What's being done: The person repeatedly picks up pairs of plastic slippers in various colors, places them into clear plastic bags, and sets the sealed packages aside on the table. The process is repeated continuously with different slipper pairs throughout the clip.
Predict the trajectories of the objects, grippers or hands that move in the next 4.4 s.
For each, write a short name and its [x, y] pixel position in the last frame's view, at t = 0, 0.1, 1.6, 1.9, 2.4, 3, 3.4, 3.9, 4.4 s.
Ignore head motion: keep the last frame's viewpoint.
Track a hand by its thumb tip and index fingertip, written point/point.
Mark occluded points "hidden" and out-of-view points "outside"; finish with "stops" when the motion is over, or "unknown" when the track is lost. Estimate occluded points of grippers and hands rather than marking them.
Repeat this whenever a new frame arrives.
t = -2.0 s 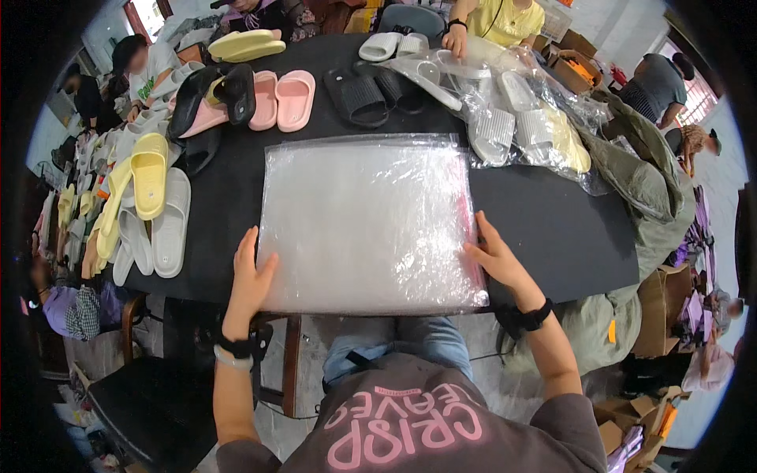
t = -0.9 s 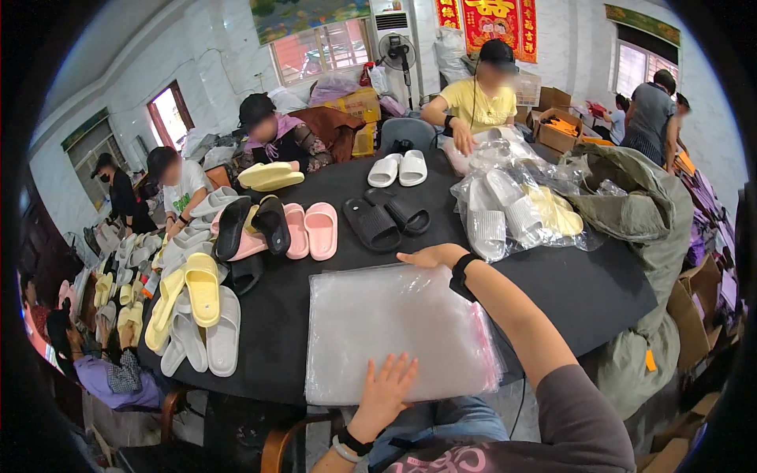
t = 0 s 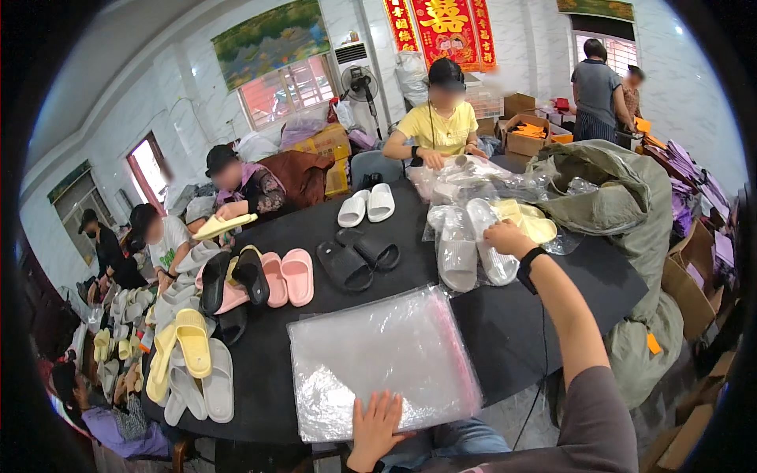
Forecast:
pair of light grey slippers: [475, 245] [482, 258] [367, 361] [374, 361] [370, 362] [363, 372] [369, 369] stops
clear plastic bag: [473, 245] [482, 258] [371, 369] [379, 370] [369, 370] [365, 374] [372, 370] stops
left hand: [406, 439]/[397, 399] [413, 435]/[400, 396] [420, 436]/[405, 399] [412, 443]/[415, 425] [314, 418]/[300, 407] [309, 426]/[299, 413] [331, 397]/[314, 380] stops
right hand: [491, 245]/[487, 240] [494, 252]/[493, 247] [478, 369]/[484, 335] [482, 367]/[486, 340] [480, 376]/[482, 365] [497, 370]/[464, 373] [447, 320]/[423, 326] [485, 317]/[458, 323] [423, 324]/[419, 307]

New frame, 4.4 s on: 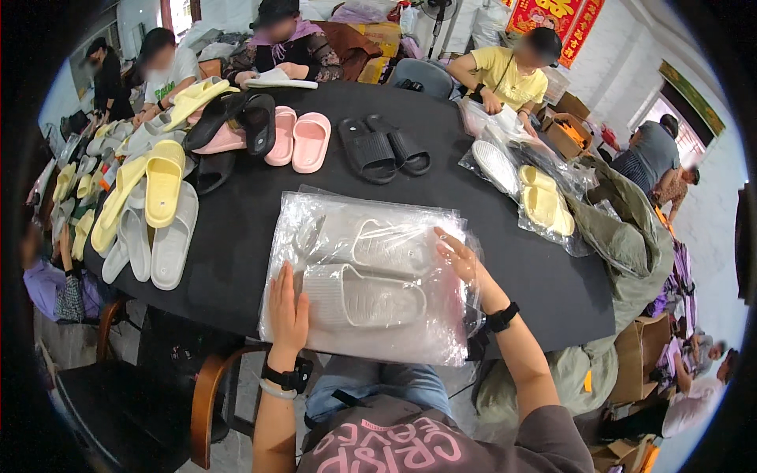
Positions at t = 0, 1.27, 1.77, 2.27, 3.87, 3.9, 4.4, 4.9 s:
pair of light grey slippers: [364, 272] [423, 273] [530, 274] [508, 281] [509, 290] stops
left hand: [304, 294]/[289, 265] [320, 293]/[294, 267] [309, 294]/[290, 266] [310, 296]/[290, 267] unknown
right hand: [433, 248]/[433, 228] [445, 286]/[446, 276] [539, 292]/[542, 277] [516, 282]/[521, 282] [422, 335]/[427, 302] [411, 343]/[415, 308] [407, 349]/[415, 314] [500, 308]/[508, 290]

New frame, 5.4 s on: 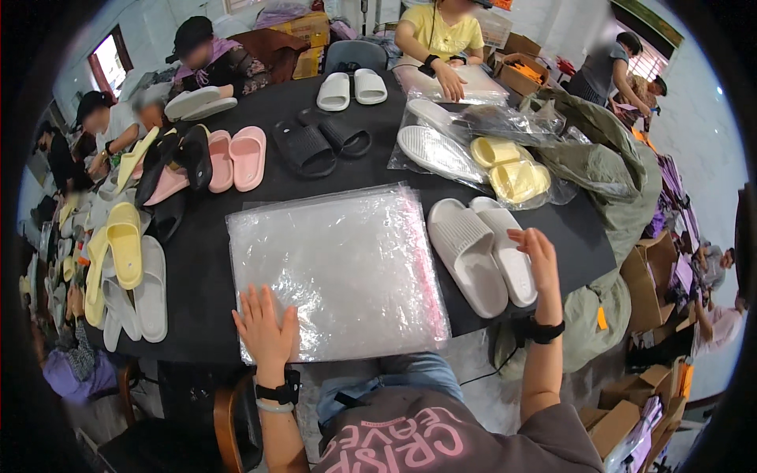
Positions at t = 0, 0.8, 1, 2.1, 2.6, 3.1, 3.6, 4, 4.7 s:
pair of light grey slippers: [483, 253] [261, 287] [280, 288] [305, 281] [202, 257] [143, 262] [148, 250] stops
left hand: [291, 310]/[262, 288] [297, 313]/[276, 288] [299, 318]/[278, 292] [320, 296]/[297, 269] [207, 271]/[195, 261] [164, 277]/[148, 259] [160, 266]/[150, 251] [270, 261]/[260, 226] [314, 319]/[298, 274]
right hand: [526, 231]/[513, 233] [329, 264]/[308, 216] [339, 285]/[322, 247] [383, 309]/[376, 277] [382, 307]/[374, 287] [383, 305]/[375, 292] [384, 305]/[376, 293] [384, 303]/[376, 293] [373, 306]/[365, 294]

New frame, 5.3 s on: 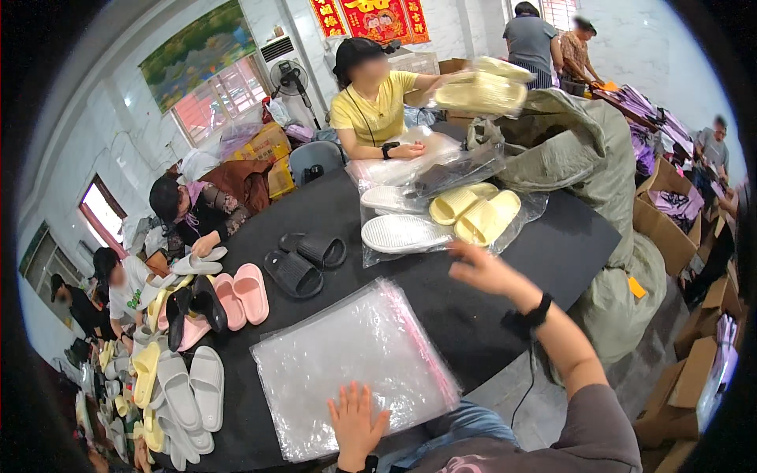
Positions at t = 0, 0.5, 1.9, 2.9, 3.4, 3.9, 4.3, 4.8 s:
pair of yellow slippers: [475, 213] [475, 224] [334, 367] [333, 375] [338, 373] [329, 375] [328, 365] [328, 377]
clear plastic bag: [485, 218] [483, 226] [345, 368] [342, 375] [350, 369] [358, 366] [362, 360] [352, 365]
left hand: [388, 412]/[365, 389] [390, 410]/[367, 387] [366, 412]/[356, 393] [303, 437]/[286, 422] [289, 419]/[280, 409] [278, 423]/[276, 413] [282, 405]/[278, 395] [296, 408]/[288, 396]
right hand: [452, 274]/[448, 248] [490, 219]/[495, 220] [426, 370]/[423, 338] [438, 349]/[436, 372] [381, 312]/[373, 320] [367, 345]/[357, 355] [354, 392]/[338, 389] [333, 396]/[322, 390]

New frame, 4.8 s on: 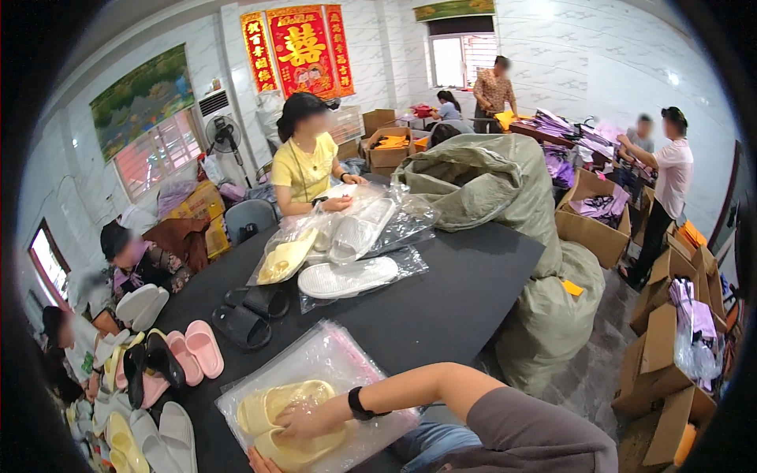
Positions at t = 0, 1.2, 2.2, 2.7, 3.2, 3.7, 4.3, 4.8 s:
pair of yellow slippers: [290, 423] [311, 396] [351, 382] [331, 391] [338, 387] [353, 382] [317, 411] [331, 396]
clear plastic bag: [310, 408] [340, 377] [308, 409] stops
left hand: [266, 459]/[255, 449] [294, 459]/[264, 447] [288, 468]/[262, 454] [263, 426]/[238, 408] [264, 424]/[241, 407] [325, 454]/[303, 438] [316, 453]/[299, 439] [323, 448]/[303, 432]
right hand: [299, 441]/[287, 438] [334, 440]/[310, 427] [349, 415]/[334, 401] [356, 408]/[345, 393] [352, 408]/[342, 393] [351, 404]/[334, 387] [316, 438]/[300, 409] [353, 413]/[346, 387]

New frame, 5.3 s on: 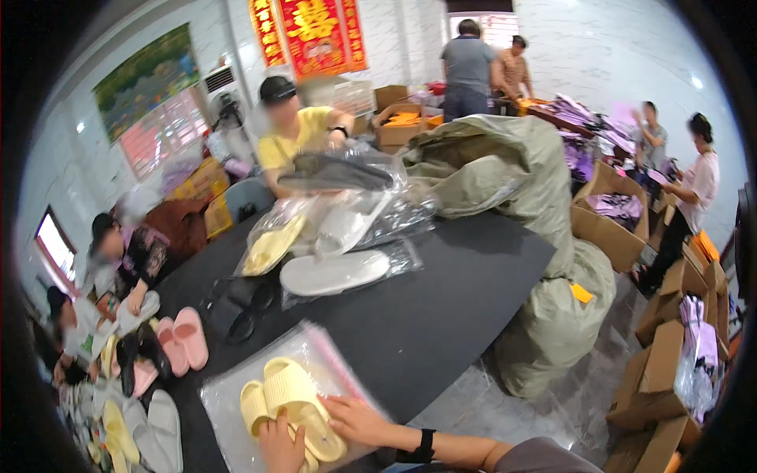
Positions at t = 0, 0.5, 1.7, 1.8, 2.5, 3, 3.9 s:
pair of yellow slippers: [291, 412] [210, 458] [119, 428] stops
black slippers in clear bag: [337, 173] [337, 173] [337, 173] [337, 173] [314, 226] [247, 278] [277, 421]
left hand: [304, 430]/[284, 410] [236, 462]/[222, 451] [285, 459]/[261, 442] [286, 459]/[262, 442] [280, 456]/[258, 440] [280, 456]/[258, 440] [242, 456]/[245, 446]
right hand: [330, 423]/[323, 395] [345, 428]/[333, 404] [356, 418]/[344, 390] [360, 413]/[346, 389] [334, 247]/[333, 242] [261, 256]/[275, 248] [353, 387]/[354, 366]

